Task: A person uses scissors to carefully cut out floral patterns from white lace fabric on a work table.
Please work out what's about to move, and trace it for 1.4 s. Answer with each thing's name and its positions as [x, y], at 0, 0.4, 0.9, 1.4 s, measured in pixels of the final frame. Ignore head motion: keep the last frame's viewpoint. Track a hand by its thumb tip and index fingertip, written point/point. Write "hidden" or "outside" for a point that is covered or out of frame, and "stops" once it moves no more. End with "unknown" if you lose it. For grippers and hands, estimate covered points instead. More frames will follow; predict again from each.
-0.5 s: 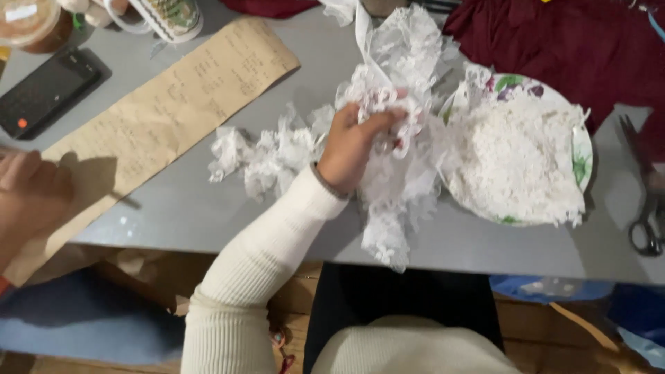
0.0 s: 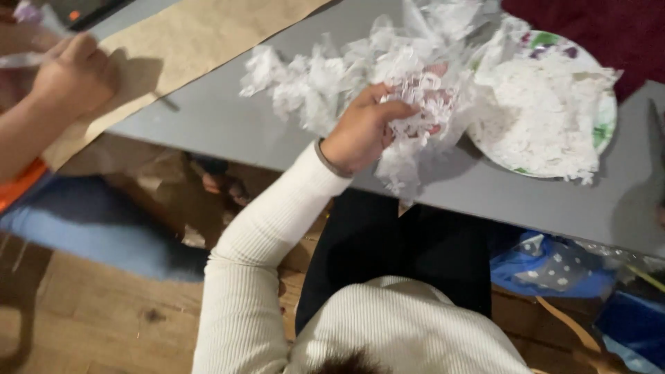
white floral lace fabric: [424, 104] [399, 123] [398, 129] [392, 131]
black scissors: [659, 156] [612, 269] [463, 227] [453, 207]
left hand: [413, 106]/[409, 106] [401, 140]/[398, 101] [414, 150]/[390, 153] [415, 159]/[405, 158]

